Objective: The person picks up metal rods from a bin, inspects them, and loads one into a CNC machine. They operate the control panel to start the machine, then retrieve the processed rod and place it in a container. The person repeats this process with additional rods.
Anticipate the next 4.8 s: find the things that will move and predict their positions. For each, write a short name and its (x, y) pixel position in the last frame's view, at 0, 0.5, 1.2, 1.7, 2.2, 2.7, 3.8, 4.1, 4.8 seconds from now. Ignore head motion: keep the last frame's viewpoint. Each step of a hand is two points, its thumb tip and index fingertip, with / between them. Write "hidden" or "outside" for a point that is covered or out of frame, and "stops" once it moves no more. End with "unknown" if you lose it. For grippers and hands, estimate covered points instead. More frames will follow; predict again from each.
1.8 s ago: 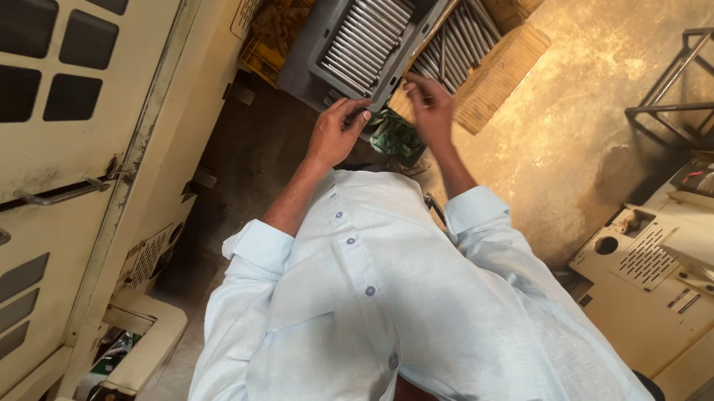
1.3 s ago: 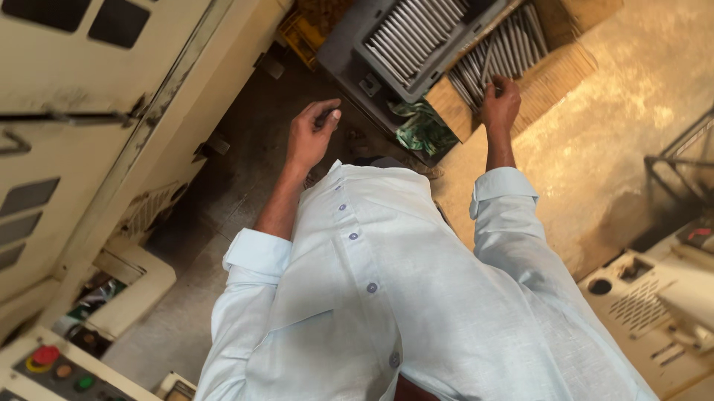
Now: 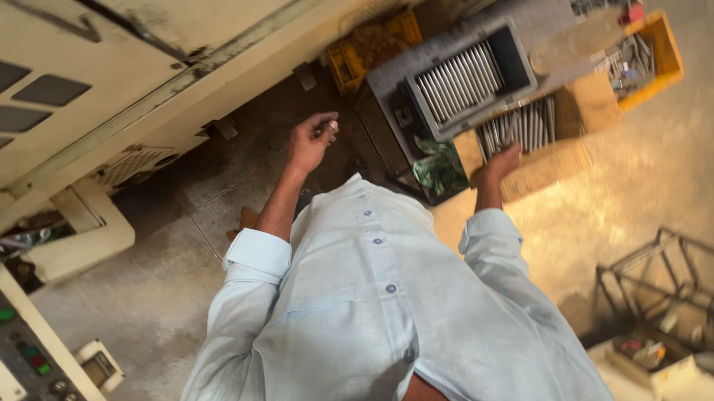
unmachined steel rod: hidden (470, 156) (391, 140) (310, 142) (284, 146) (273, 147) (246, 133) (248, 125) (258, 133)
left hand: (335, 123)/(336, 114) (320, 128)/(324, 119) (317, 159)/(322, 151) (310, 160)/(315, 154) (291, 155)/(297, 151) (279, 155)/(284, 152) (252, 144)/(255, 137) (259, 138)/(262, 132) (267, 141)/(264, 134)
right hand: (525, 132)/(510, 137) (499, 141)/(483, 139) (403, 148)/(392, 143) (324, 153)/(317, 158) (301, 158)/(298, 162) (286, 160)/(286, 166) (263, 156)/(267, 147) (263, 146)/(264, 128) (277, 157)/(255, 119)

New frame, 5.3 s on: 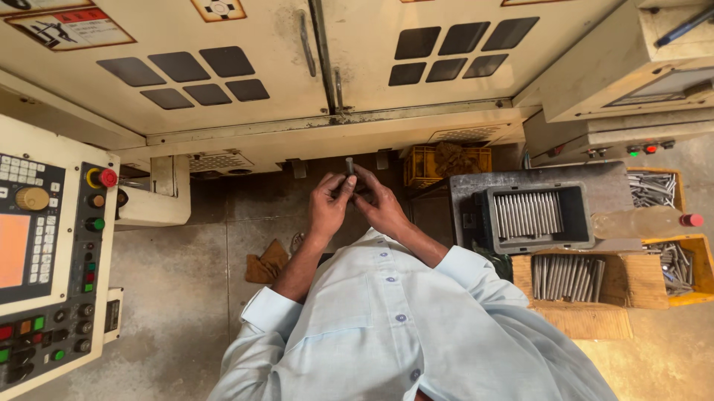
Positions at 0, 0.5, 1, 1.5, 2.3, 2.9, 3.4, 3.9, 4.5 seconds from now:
unmachined steel rod: (350, 173) (368, 181) (362, 185) (366, 185) (362, 196) (369, 191) (361, 187) (355, 179) (362, 175)
left hand: (353, 179)/(352, 183) (372, 188)/(369, 189) (368, 193)/(363, 190) (370, 193)/(368, 191) (358, 188)/(353, 180) (368, 188)/(363, 175) (347, 181)/(346, 172) (324, 170)/(324, 164) (332, 167)/(331, 161)
right hand: (356, 199)/(354, 165) (371, 205)/(371, 171) (364, 204)/(365, 175) (370, 207)/(370, 176) (369, 215)/(362, 187) (380, 212)/(370, 184) (374, 203)/(373, 188) (382, 195)/(382, 182) (393, 187)/(391, 176)

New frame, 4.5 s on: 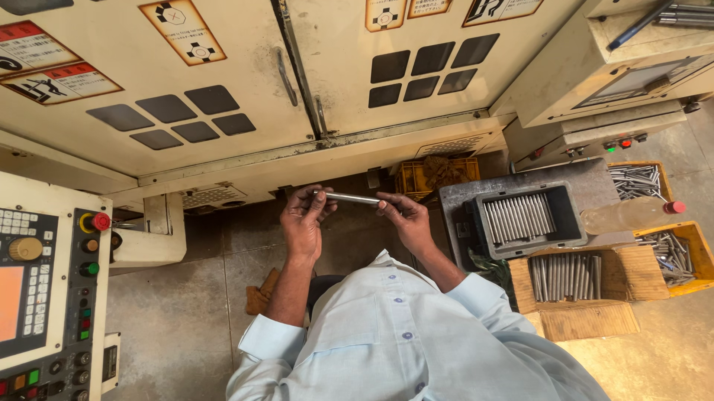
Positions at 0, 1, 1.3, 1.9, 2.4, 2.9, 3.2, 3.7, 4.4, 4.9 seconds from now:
unmachined steel rod: (350, 198) (352, 192) (352, 195) (350, 198) (348, 192) (347, 196) (344, 193) (333, 184) (330, 177) (326, 185)
left hand: (320, 194)/(319, 188) (326, 193)/(322, 174) (328, 194)/(326, 184) (321, 194)/(320, 193) (331, 193)/(326, 175) (330, 191)/(329, 183) (328, 188)/(333, 179) (317, 177)/(321, 174) (317, 174)/(314, 166) (314, 180)/(306, 171)
right hand: (382, 207)/(380, 197) (384, 202)/(385, 188) (386, 199)/(382, 191) (376, 205)/(374, 195) (382, 199)/(376, 200) (380, 195)/(373, 210) (376, 192)/(369, 206) (368, 187)/(360, 184) (363, 188)/(361, 180) (361, 198)/(361, 189)

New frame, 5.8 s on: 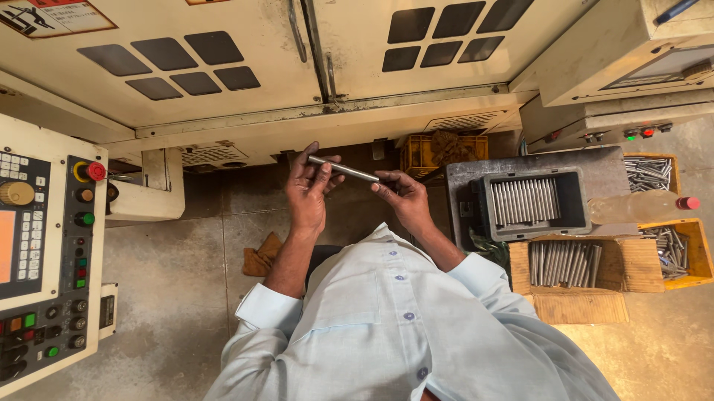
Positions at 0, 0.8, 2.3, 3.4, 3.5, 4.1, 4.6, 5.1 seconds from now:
unmachined steel rod: (344, 169) (342, 172) (340, 172) (341, 170) (341, 169) (351, 158) (358, 159) (307, 145)
cream sliding machine door with latch: (430, 42) (430, 42) (430, 42) (430, 42) (430, 42) (430, 42) (430, 42) (425, 21)
left hand: (326, 166)/(317, 144) (323, 169)/(316, 149) (322, 169)/(316, 153) (323, 165)/(323, 153) (323, 163)/(325, 153) (349, 156)/(347, 146) (357, 152)/(355, 144) (302, 143)/(299, 133)
right hand: (375, 188)/(376, 176) (378, 187)/(375, 177) (374, 190)/(375, 179) (376, 185)/(375, 177) (375, 184)/(374, 176) (376, 176)/(375, 167) (396, 179)/(394, 171) (323, 86)/(333, 88)

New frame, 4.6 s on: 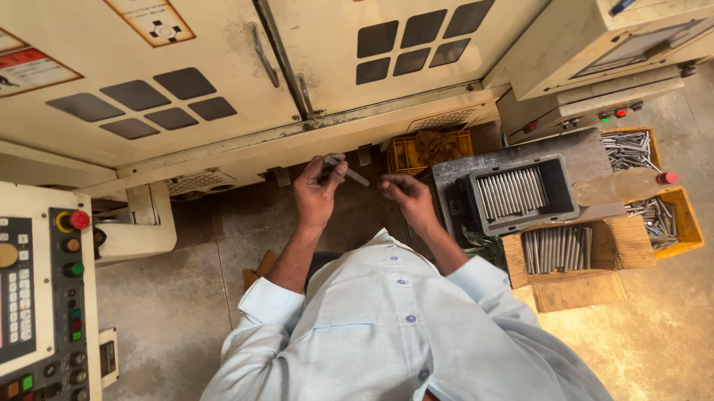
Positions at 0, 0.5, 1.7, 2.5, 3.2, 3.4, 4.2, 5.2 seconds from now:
unmachined steel rod: (347, 172) (295, 164) (313, 115) (301, 106) (296, 104) (293, 108) (362, 124) (385, 100)
cream sliding machine door with latch: (396, 50) (389, 28) (457, 14) (454, 11) (450, 10) (450, 5) outside outside
large cream sliding machine door: (145, 76) (145, 76) (129, 67) (117, 68) (108, 75) (91, 49) outside outside
left hand: (346, 165)/(343, 157) (290, 162)/(286, 153) (320, 114)/(312, 107) (311, 99)/(308, 98) (308, 97)/(303, 96) (305, 104)/(300, 98) (372, 126)/(368, 114) (395, 103)/(391, 94)
right hand: (387, 185)/(384, 177) (304, 103)/(314, 103) (410, 91)/(417, 96) (396, 74)/(405, 81) (397, 74)/(405, 83) (401, 77)/(408, 85) (409, 85)/(416, 95) (422, 90)/(426, 95)

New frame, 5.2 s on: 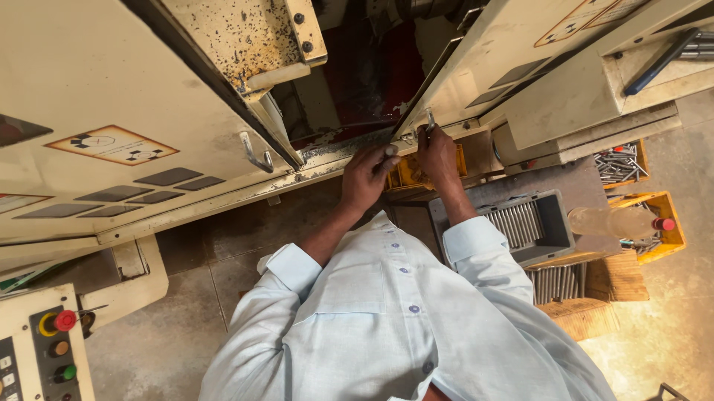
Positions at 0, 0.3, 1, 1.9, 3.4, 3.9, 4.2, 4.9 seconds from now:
unmachined steel rod: (386, 156) (372, 129) (392, 35) (381, 96) outside outside (390, 2) (391, 5)
machined steel rod: hidden hidden outside (391, 96) (416, 118) (410, 115) (411, 121) (413, 126)
left hand: (396, 159)/(392, 149) (377, 115)/(378, 115) outside (389, 89)/(391, 80) outside outside outside (415, 7)/outside
right hand: (420, 129)/(424, 133) (419, 130)/(421, 133) (426, 133)/(428, 134) (387, 111)/(399, 77) (403, 115)/(408, 106) (396, 108)/(398, 99) (397, 114)/(399, 106) (399, 118)/(402, 110)

